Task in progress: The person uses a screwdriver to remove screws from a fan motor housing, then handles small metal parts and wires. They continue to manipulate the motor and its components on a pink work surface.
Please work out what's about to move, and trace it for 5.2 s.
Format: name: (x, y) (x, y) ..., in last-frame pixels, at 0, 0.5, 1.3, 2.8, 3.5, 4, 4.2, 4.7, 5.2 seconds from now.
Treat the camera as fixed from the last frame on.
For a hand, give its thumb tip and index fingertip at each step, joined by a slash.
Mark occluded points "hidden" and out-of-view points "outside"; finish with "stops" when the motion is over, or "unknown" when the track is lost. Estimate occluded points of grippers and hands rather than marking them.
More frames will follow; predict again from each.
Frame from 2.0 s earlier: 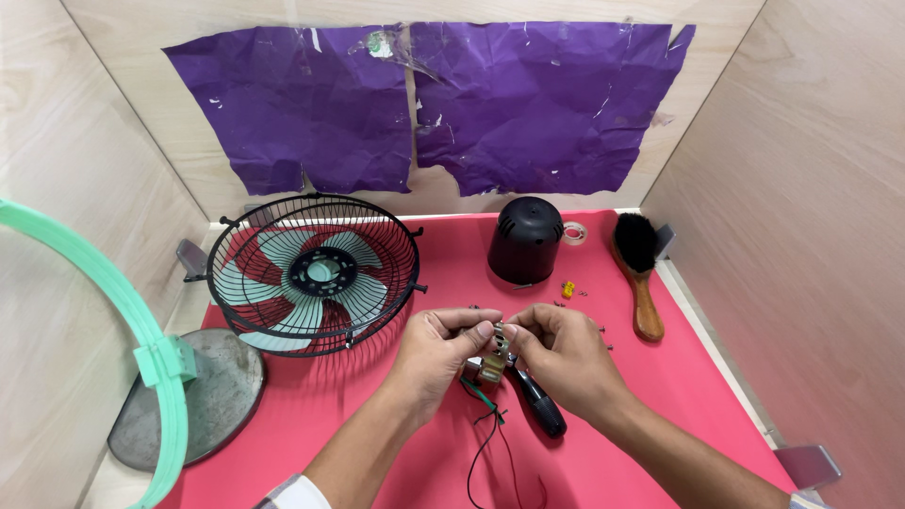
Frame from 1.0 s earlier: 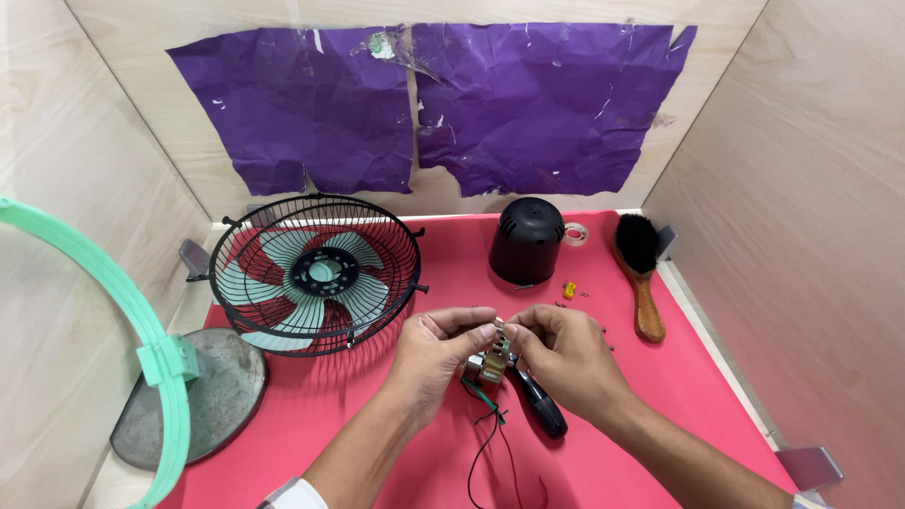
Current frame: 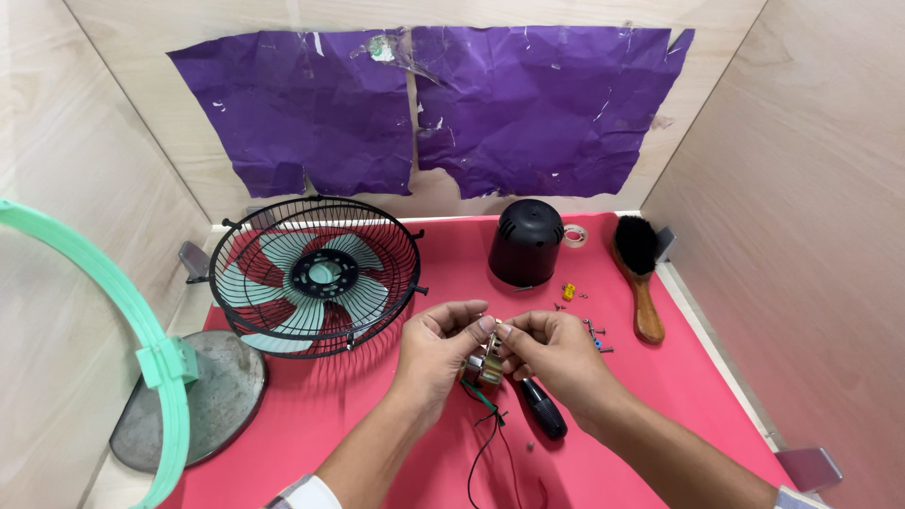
small metal bolt: (496, 324) (521, 339) (556, 352) (569, 367) (569, 367) (569, 367) (569, 367) (569, 367) hidden
small metal bolt with nut: hidden hidden hidden (574, 362) (574, 362) (574, 362) (574, 362) (579, 352) (510, 351)
left hand: (486, 321)/(485, 309) (449, 315)/(461, 321) (451, 337)/(460, 333) (467, 371)/(472, 371) (511, 355)/(515, 348) (494, 331)/(500, 331) (491, 333)/(496, 329) (499, 341)/(508, 340) (495, 340)/(505, 340)
right hand: (503, 325)/(498, 337) (532, 340)/(526, 351) (561, 356)/(560, 364) (531, 431)/(527, 420) (531, 348)/(522, 350) (561, 300)/(560, 292) (599, 328)/(594, 320) (592, 360)/(589, 352) (525, 353)/(521, 342)

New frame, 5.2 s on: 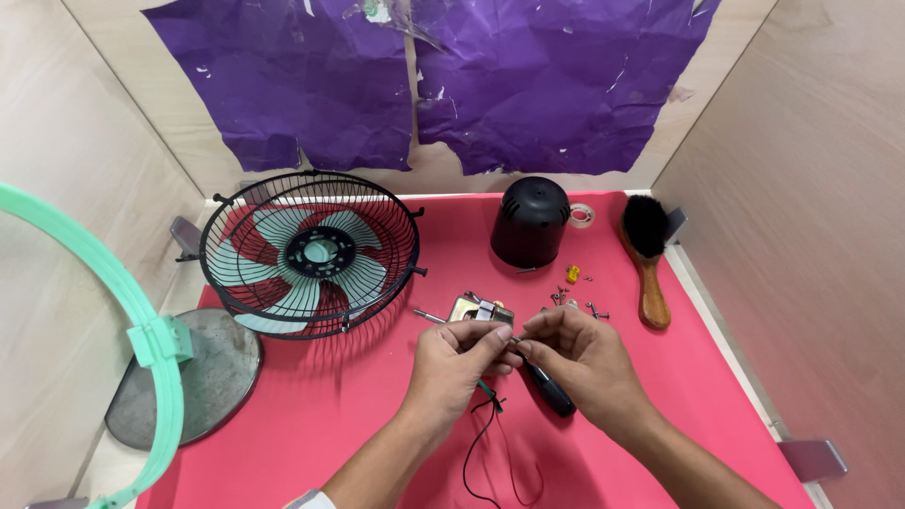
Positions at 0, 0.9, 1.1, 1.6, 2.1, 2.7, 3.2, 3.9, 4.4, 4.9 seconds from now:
left hand: (499, 330)/(510, 330) (504, 342)/(515, 336) (505, 344)/(516, 334) (508, 345)/(511, 311) (502, 333)/(514, 318) (512, 346)/(520, 318) (515, 346)/(518, 319) (519, 342)/(524, 318) (514, 345)/(519, 331) (516, 339)/(519, 335)

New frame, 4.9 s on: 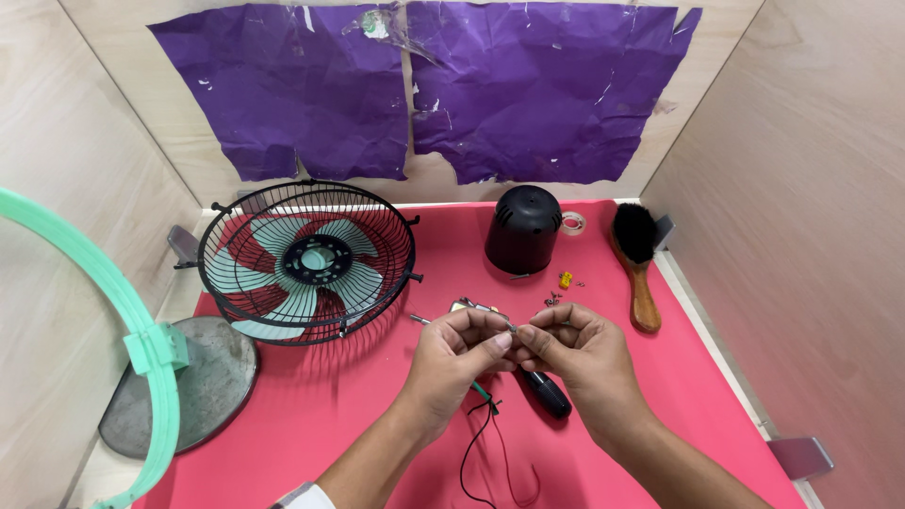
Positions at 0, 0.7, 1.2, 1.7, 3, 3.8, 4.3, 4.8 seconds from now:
metal fan motor with wires: (472, 310) hidden hidden hidden (478, 329) (466, 343) (465, 349) (472, 354)
small metal bolt with nut: (512, 328) (512, 327) (512, 328) (515, 331) (551, 347) stops
left hand: (506, 330)/(509, 327) (507, 333)/(505, 324) (510, 329)/(507, 324) (506, 330)/(505, 327) (494, 368)/(459, 311) (454, 388)/(487, 338) (440, 408)/(487, 359) (476, 395)/(430, 323)
right hand: (531, 328)/(532, 326) (533, 325)/(535, 326) (531, 328)/(532, 328) (532, 326)/(534, 327) (553, 337)/(562, 338) (490, 319)/(468, 340) (488, 340)/(487, 370) (490, 350)/(503, 349)

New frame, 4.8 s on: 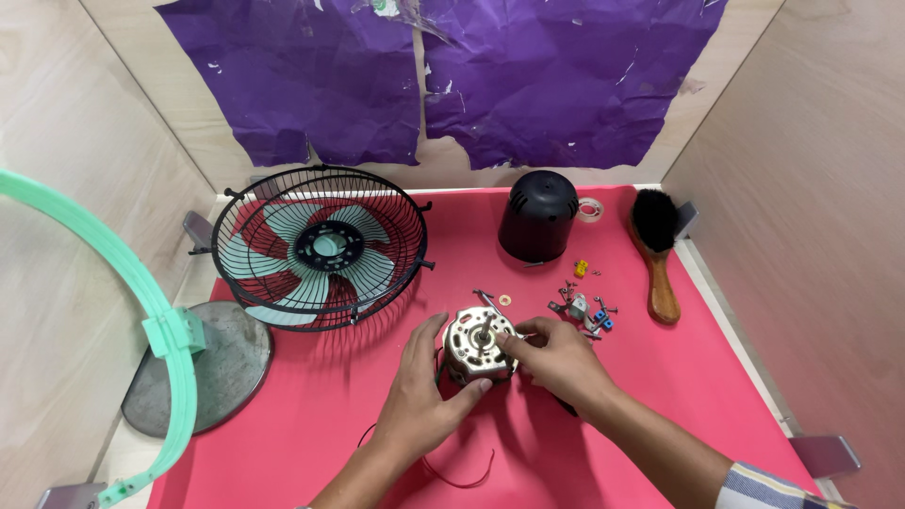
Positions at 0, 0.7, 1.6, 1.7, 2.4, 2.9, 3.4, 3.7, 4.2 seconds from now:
black-handled screwdriver: (566, 404) (566, 404) (566, 404) (566, 404) (566, 404) (553, 354) (629, 386) (635, 427) (600, 436)
left hand: (484, 385)/(438, 311) (481, 386)/(446, 307) (484, 393)/(431, 298) (488, 393)/(429, 300) (493, 389)/(445, 325) (492, 390)/(469, 314) (507, 378)/(460, 315) (507, 378)/(459, 319) (498, 378)/(457, 321)
right hand: (499, 339)/(512, 338) (472, 389)/(494, 311) (489, 396)/(492, 306) (484, 398)/(486, 305) (482, 375)/(520, 299) (568, 368)/(581, 367) (625, 394)/(644, 412) (625, 438)/(632, 420) (602, 450)/(602, 453)

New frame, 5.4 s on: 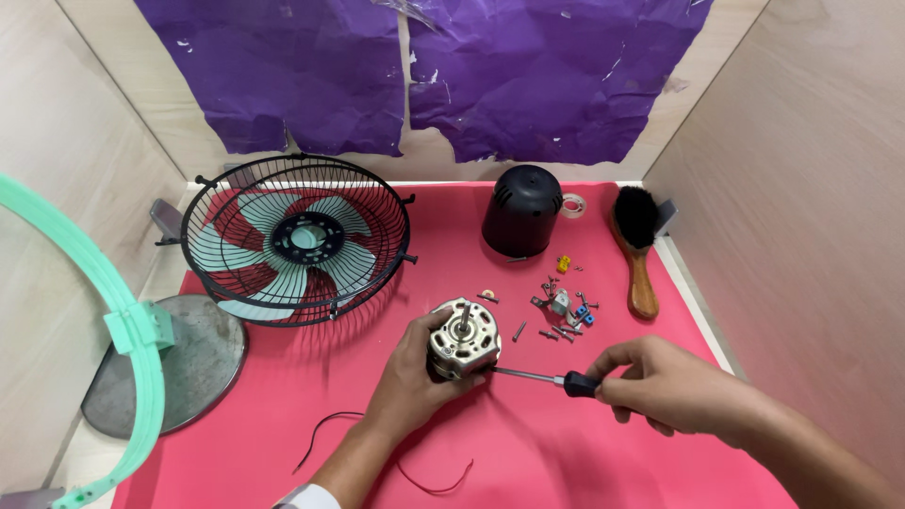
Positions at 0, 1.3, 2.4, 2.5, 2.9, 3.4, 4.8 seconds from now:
metal fan motor with wires: (464, 341) (464, 332) (424, 314) (423, 315) (425, 314) (424, 321) (435, 332)
black-handled screwdriver: (580, 383) (589, 392) (548, 334) (544, 336) (524, 343) (515, 305) (516, 313)
left hand: (481, 379)/(447, 309) (499, 370)/(452, 304) (445, 329)/(409, 311) (442, 328)/(407, 313) (444, 330)/(407, 313) (447, 345)/(408, 309) (440, 370)/(422, 302)
right hand: (597, 392)/(593, 391) (591, 397)/(584, 391) (548, 346)/(538, 330) (553, 351)/(535, 329) (528, 353)/(514, 334) (529, 311)/(542, 327) (485, 323)/(501, 336)

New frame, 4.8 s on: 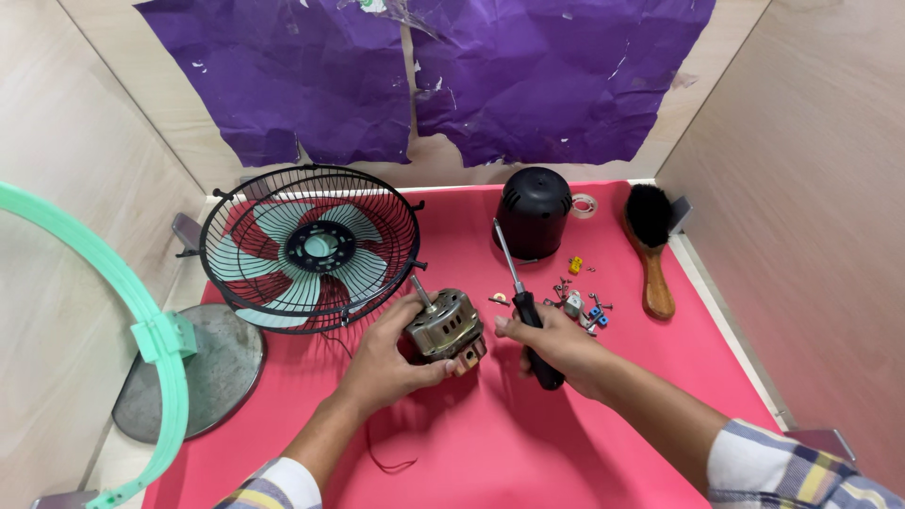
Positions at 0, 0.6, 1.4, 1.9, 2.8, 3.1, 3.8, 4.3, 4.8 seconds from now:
black-handled screwdriver: (527, 311) (502, 336) (491, 291) (516, 348) (522, 344) (517, 307) (513, 262) (488, 323) (488, 323)
left hand: (452, 368)/(434, 301) (435, 388)/(436, 309) (469, 354)/(429, 297) (456, 357)/(412, 303) (453, 359)/(411, 301) (452, 359)/(414, 299) (447, 362)/(413, 303) (439, 371)/(414, 306) (438, 379)/(420, 309)
right hand: (497, 321)/(514, 334) (462, 305)/(473, 333) (440, 286)/(464, 331) (519, 352)/(528, 377) (514, 350)/(530, 357) (510, 314)/(546, 335) (474, 252)/(507, 273) (450, 280)/(467, 320) (441, 289)/(464, 321)

